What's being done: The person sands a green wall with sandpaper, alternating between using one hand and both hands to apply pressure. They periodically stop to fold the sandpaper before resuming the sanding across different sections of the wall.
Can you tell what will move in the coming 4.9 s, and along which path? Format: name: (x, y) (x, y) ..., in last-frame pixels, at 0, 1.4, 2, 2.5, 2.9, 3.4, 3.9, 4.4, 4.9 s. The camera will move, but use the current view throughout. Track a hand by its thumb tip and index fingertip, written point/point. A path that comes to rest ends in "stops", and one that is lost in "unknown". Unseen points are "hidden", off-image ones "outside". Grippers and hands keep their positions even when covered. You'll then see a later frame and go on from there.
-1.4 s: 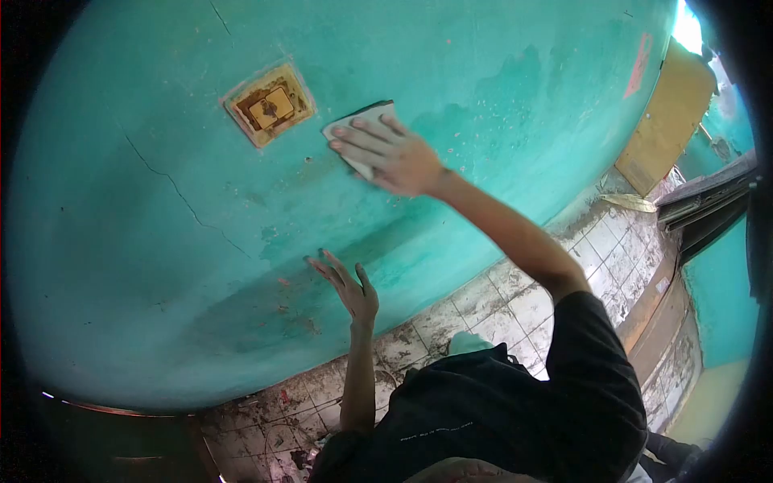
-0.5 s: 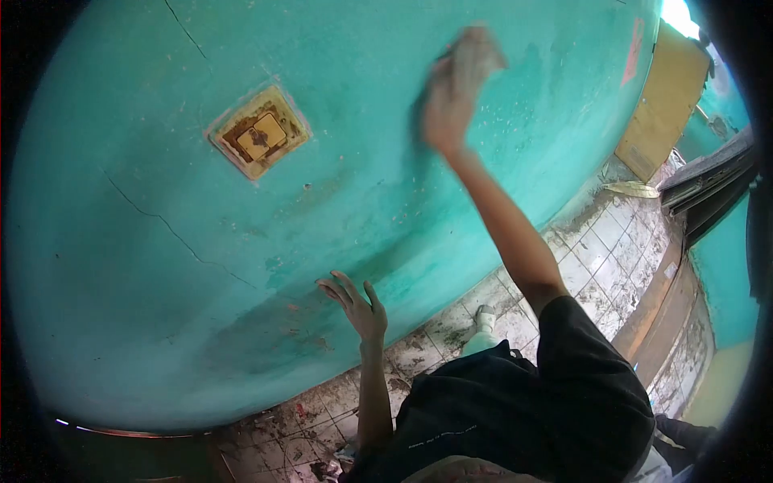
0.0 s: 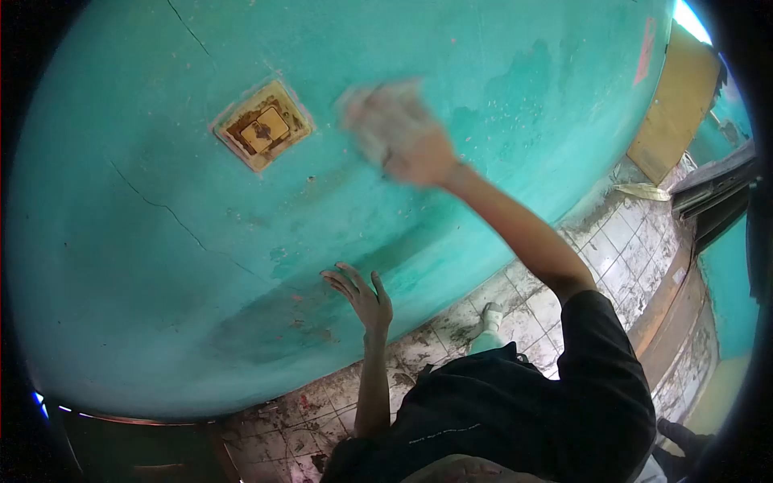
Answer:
sheet of sandpaper: (379, 116) (495, 72) (429, 242) (470, 284) (499, 263) (537, 258) (360, 111) (447, 91) (412, 88)
left hand: (373, 272)/(340, 262) (371, 277)/(339, 265) (402, 285)/(380, 262) (450, 290)/(443, 276) (487, 271)/(481, 263) (538, 264)/(516, 257) (402, 120)/(359, 90) (476, 103)/(450, 71) (428, 79)/(380, 79)
right hand: (386, 147)/(363, 109) (436, 100)/(451, 59) (435, 231)/(430, 209) (488, 255)/(483, 245) (507, 229)/(504, 218) (541, 221)/(537, 213) (568, 125)/(556, 107) (582, 104)/(574, 89) (575, 101)/(576, 84)

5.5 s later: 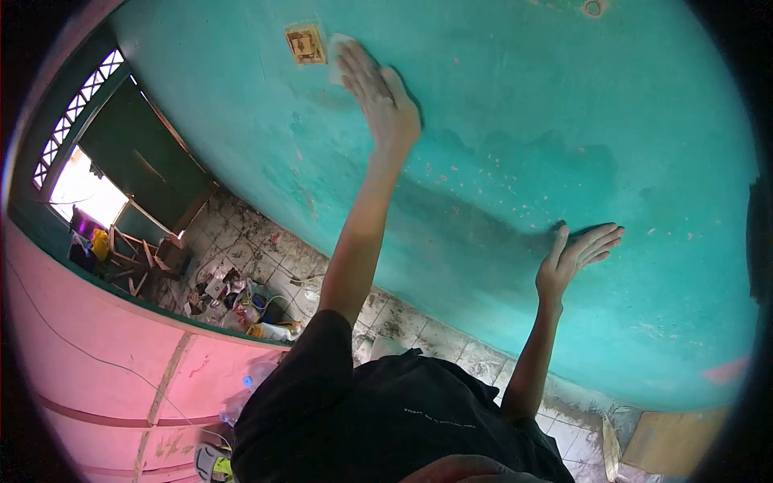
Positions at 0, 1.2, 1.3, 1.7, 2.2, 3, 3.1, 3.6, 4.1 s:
sheet of sandpaper: (348, 63) (434, 83) (354, 64) (451, 106) (364, 80) (453, 95) (444, 107) (392, 95) (411, 82)
left hand: (422, 75)/(384, 39) (485, 142)/(489, 99) (492, 142)/(490, 97) (478, 136)/(456, 94) (445, 90)/(406, 56) (467, 115)/(433, 77) (476, 143)/(466, 99) (443, 120)/(406, 84) (460, 116)/(431, 69)
right hand: (565, 227)/(612, 225) (564, 233)/(602, 225) (561, 238)/(600, 226) (556, 247)/(595, 230) (548, 254)/(592, 239) unknown

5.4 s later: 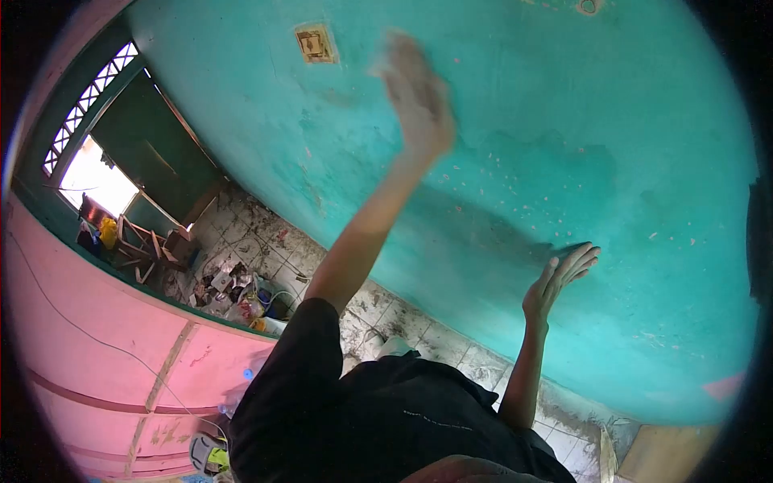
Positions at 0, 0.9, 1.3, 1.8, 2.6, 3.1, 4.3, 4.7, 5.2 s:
sheet of sandpaper: (396, 58) (432, 47) (470, 71) (407, 32) (366, 19) (365, 18) (395, 17) (411, 77) (436, 118)
left hand: (447, 85)/(416, 49) (493, 69)/(444, 30) (494, 86)/(454, 42) (466, 47)/(421, 7) (423, 23)/(374, 1) (424, 19)/(367, 1) (462, 33)/outside (465, 89)/(423, 55) (477, 144)/(446, 107)
right hand: (558, 259)/(590, 246) (554, 259)/(585, 244) (559, 268)/(586, 247) (575, 272)/(606, 257) unknown

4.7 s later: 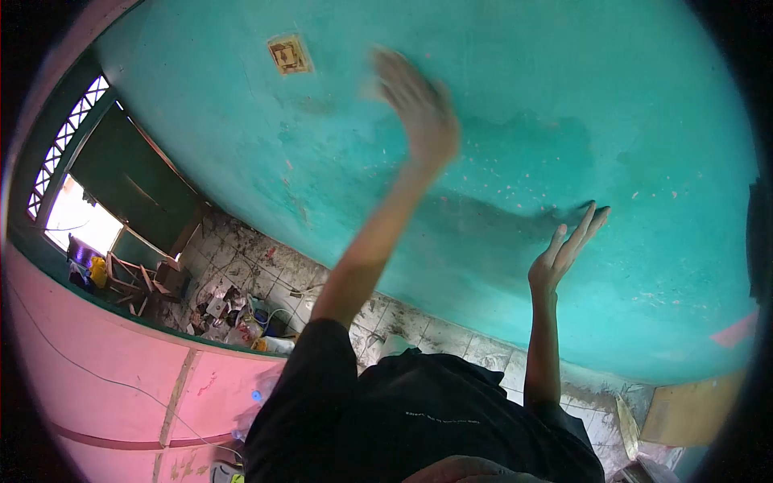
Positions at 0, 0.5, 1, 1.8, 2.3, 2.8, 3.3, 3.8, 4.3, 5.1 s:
sheet of sandpaper: (385, 76) (413, 113) (329, 98) (320, 111) (290, 144) (299, 156) (291, 154) (294, 153) (303, 160) (279, 143)
left hand: (437, 81)/(395, 54) (454, 133)/(422, 101) (371, 82)/(329, 80) (352, 91)/(318, 96) (304, 132)/(285, 130) (318, 145)/(297, 145) (313, 144)/(292, 143) (311, 145)/(293, 141) (322, 152)/(303, 148) (294, 132)/(276, 132)

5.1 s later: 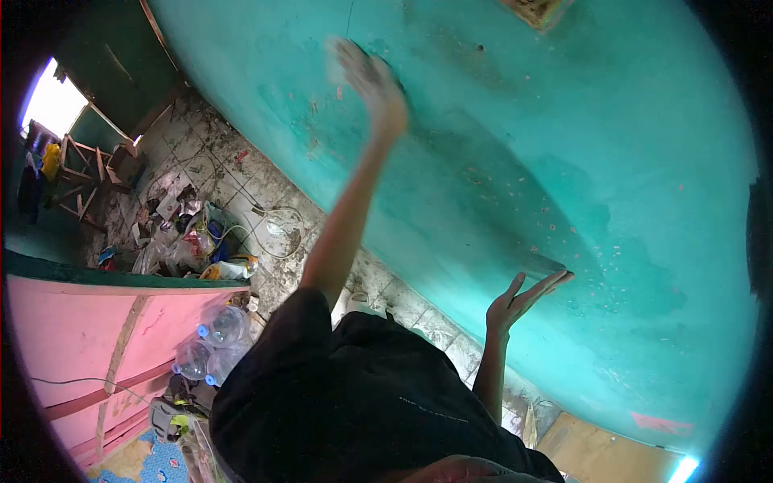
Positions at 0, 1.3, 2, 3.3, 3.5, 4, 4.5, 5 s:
sheet of sandpaper: (344, 63) (494, 214) (459, 220) (355, 117) (399, 150) (385, 126) (329, 74) (313, 71)
left hand: (380, 59)/(345, 43) (527, 224)/(502, 200) (490, 235)/(469, 208) (390, 122)/(361, 103) (432, 159)/(403, 136) (421, 134)/(390, 112) (360, 73)/(329, 60) (339, 56)/(313, 49)
right hand: (527, 272)/(566, 270) (555, 331)/(583, 318) (525, 317)/(554, 297) (508, 288)/(541, 278) (509, 277)/(545, 270) (507, 271)/(543, 267) (507, 274)/(543, 268) (512, 280)/(546, 273)

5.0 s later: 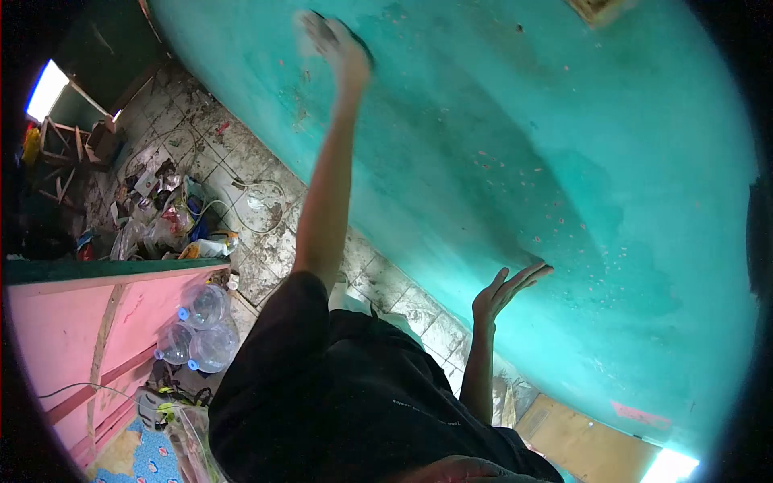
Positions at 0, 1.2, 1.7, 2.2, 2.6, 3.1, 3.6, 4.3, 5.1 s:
sheet of sandpaper: (312, 35) (509, 183) (571, 224) (582, 234) (566, 254) (530, 194) (541, 210) (531, 198) (531, 208)
left hand: (342, 20)/(312, 12) (540, 207)/(520, 173) (588, 227)/(577, 197) (596, 250)/(587, 215) (583, 260)/(572, 229) (560, 203)/(530, 162) (570, 224)/(548, 185) (561, 215)/(534, 177) (560, 220)/(533, 183)
right hand: (510, 268)/(544, 262) (554, 299)/(582, 295) (568, 322)/(594, 319) (575, 336)/(599, 329) unknown

